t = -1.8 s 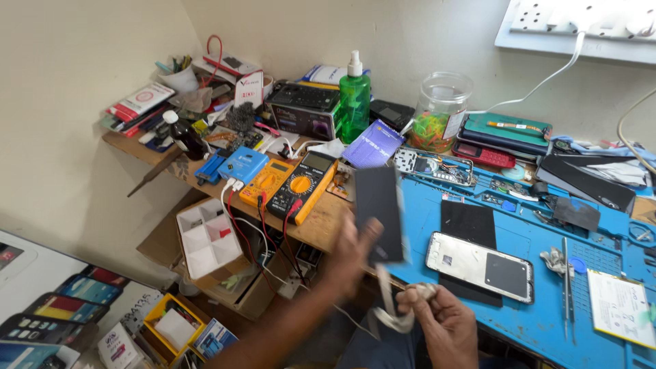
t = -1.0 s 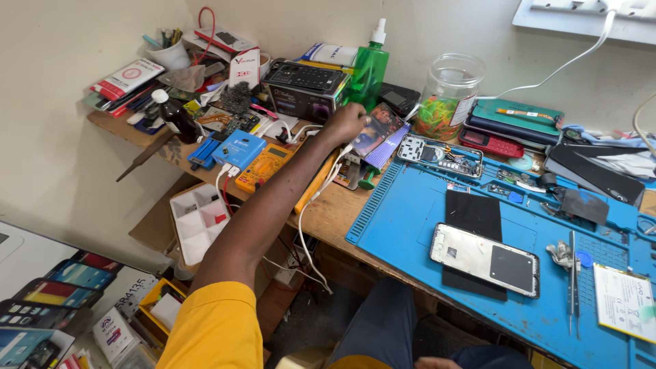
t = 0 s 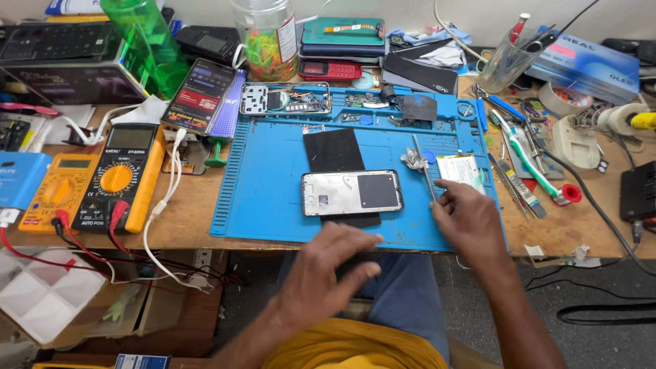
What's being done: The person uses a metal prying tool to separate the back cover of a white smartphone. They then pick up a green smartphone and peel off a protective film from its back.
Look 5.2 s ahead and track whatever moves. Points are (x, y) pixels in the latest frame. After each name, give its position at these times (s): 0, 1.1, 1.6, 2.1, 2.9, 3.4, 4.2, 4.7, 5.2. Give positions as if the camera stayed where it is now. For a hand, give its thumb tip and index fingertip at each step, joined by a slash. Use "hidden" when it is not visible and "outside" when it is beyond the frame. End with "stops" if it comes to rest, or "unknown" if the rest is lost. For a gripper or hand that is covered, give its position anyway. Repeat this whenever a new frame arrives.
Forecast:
white phone frame with black patch: (352, 193) (357, 191) (346, 206) (360, 207) (368, 210) (369, 211) (370, 204) (371, 206) (349, 200)
metal tweezers: (425, 172) (514, 278) (458, 243) (438, 237) (442, 233) (442, 230) (445, 230) (440, 233) (463, 214)
left hand: (378, 269)/(378, 240) (377, 222)/(387, 174) (355, 226)/(357, 189) (352, 225)/(343, 191) (351, 225)/(341, 198) (350, 228)/(338, 199) (348, 219)/(345, 199) (347, 217)/(351, 192) (342, 228)/(353, 178)
right hand: (435, 207)/(441, 184) (477, 255)/(474, 239) (413, 220)/(417, 204) (393, 214)/(394, 204) (393, 209)/(394, 201) (393, 209)/(393, 202) (395, 213)/(394, 207) (392, 216)/(391, 210) (406, 206)/(407, 192)

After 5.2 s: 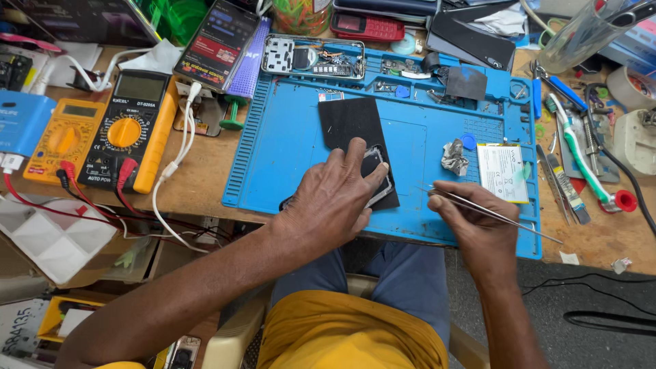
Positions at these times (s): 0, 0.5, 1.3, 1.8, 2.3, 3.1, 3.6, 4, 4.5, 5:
white phone frame with black patch: (369, 182) (337, 211) (328, 208) stops
metal tweezers: (494, 214) (455, 204) (468, 187) (432, 169) (419, 165) (405, 144) (397, 149) (405, 151) (411, 167) (414, 161)
left hand: (361, 214)/(382, 162) (347, 196)/(367, 153) (334, 190)/(344, 144) (337, 190)/(350, 147) (335, 188)/(350, 146) (333, 188)/(348, 149) (335, 188)/(350, 149) (334, 189)/(351, 150) (338, 185)/(346, 151) (336, 188)/(346, 153)
right hand: (435, 200)/(438, 184) (406, 195)/(406, 183) (414, 187)/(407, 173) (384, 176)/(384, 163) (378, 174)/(378, 166) (371, 169)/(374, 158) (365, 171)/(367, 160) (372, 171)/(374, 163) stops

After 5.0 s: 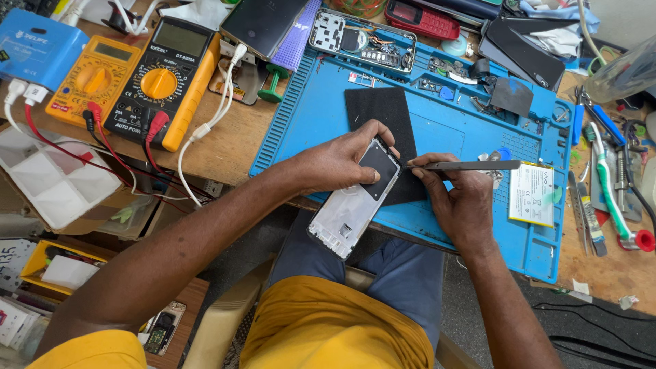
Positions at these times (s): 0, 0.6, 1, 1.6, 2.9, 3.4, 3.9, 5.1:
white phone frame with black patch: (355, 199) (345, 187) (343, 182) (343, 181) (359, 196) (359, 198) (359, 198) (389, 222)
metal tweezers: (461, 166) (462, 183) (454, 186) (454, 189) (467, 148) stops
crumpled gray cloth: (490, 161) (490, 161) (490, 161) (490, 161) (497, 161) (398, 156) stops
left hand: (371, 180)/(385, 146) (380, 168)/(403, 149) (376, 169)/(402, 151) (376, 168)/(401, 151) (389, 161)/(390, 136) (387, 162)/(389, 145) (387, 161)/(390, 144) (388, 172)/(390, 162)
right hand: (417, 171)/(417, 162) (419, 183)/(419, 175) (415, 187)/(415, 176) (415, 183)/(415, 174) (499, 156)/(502, 147) (404, 159)/(403, 150) (409, 157)/(408, 149) (401, 158)/(405, 154)

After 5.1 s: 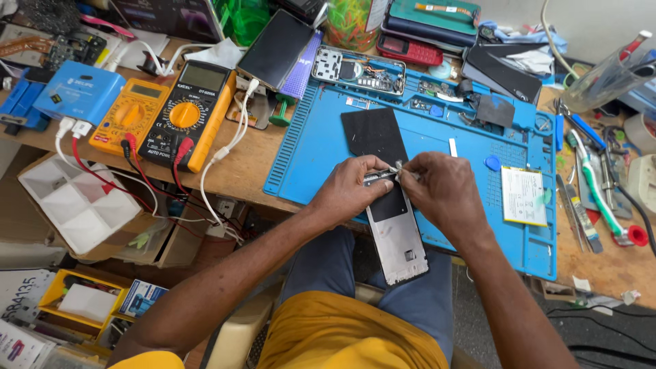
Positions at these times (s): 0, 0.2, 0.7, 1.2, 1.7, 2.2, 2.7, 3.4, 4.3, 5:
crumpled gray cloth: (398, 170) (382, 177) (434, 155) (407, 165) (401, 161) (397, 164) (390, 162) (387, 163) (400, 180) (413, 203)
right hand: (402, 168)/(405, 164) (395, 167)/(389, 161) (437, 157)/(438, 152) (412, 165)/(414, 159) (407, 164)/(411, 159) (404, 166)/(409, 162) (398, 167)/(397, 159) (399, 165)/(397, 157) (408, 186)/(412, 182) (416, 211)/(423, 213)

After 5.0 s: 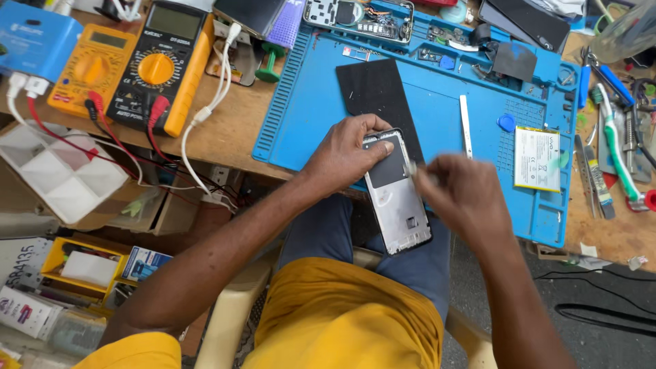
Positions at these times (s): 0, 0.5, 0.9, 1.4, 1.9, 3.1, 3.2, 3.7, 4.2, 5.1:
white phone frame with black patch: (396, 192) (395, 192) (394, 192) (398, 185) (399, 181) (393, 175) stops
metal tweezers: (466, 133) (466, 133) (466, 133) (466, 133) (509, 163) (490, 223) (489, 221) (476, 209) (482, 212) (472, 205)
crumpled gray cloth: (414, 170) (407, 157) (446, 252) (488, 146) (466, 131) stops
left hand: (389, 149)/(389, 139) (391, 148)/(391, 138) (390, 149)/(389, 141) (385, 133)/(391, 123) (383, 125)/(390, 108) (386, 232)/(413, 195) stops
right hand: (417, 178)/(425, 181) (413, 166)/(419, 167) (453, 253)/(454, 251) (502, 166)/(510, 143) (500, 172)/(505, 133) (443, 195)/(444, 182) (442, 195)/(444, 182) (435, 187)/(437, 175) stops

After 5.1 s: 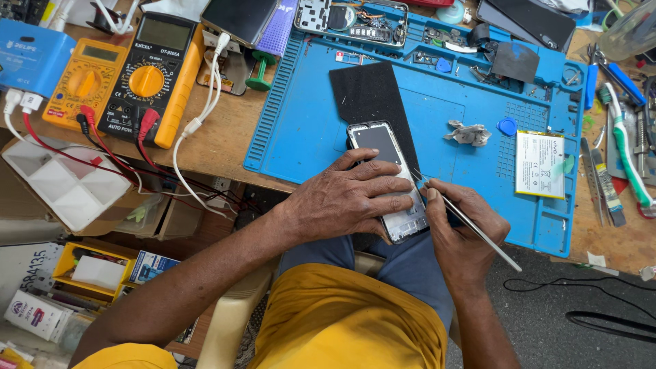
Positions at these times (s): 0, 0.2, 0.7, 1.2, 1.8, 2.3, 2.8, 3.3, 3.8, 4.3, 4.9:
metal tweezers: (467, 220) (466, 220) (451, 215) (445, 216) (434, 163) (467, 200) (468, 223) (476, 239) (486, 259) (497, 273) (524, 284)
right hand: (433, 192)/(435, 181) (432, 194)/(435, 181) (419, 188)/(423, 173) (414, 179)/(416, 167) (403, 144)/(404, 133) (430, 180)/(429, 166) (428, 191)/(429, 178) (434, 201)/(433, 190) (442, 217)/(441, 203) (455, 239)/(455, 227) (473, 242)/(473, 228)

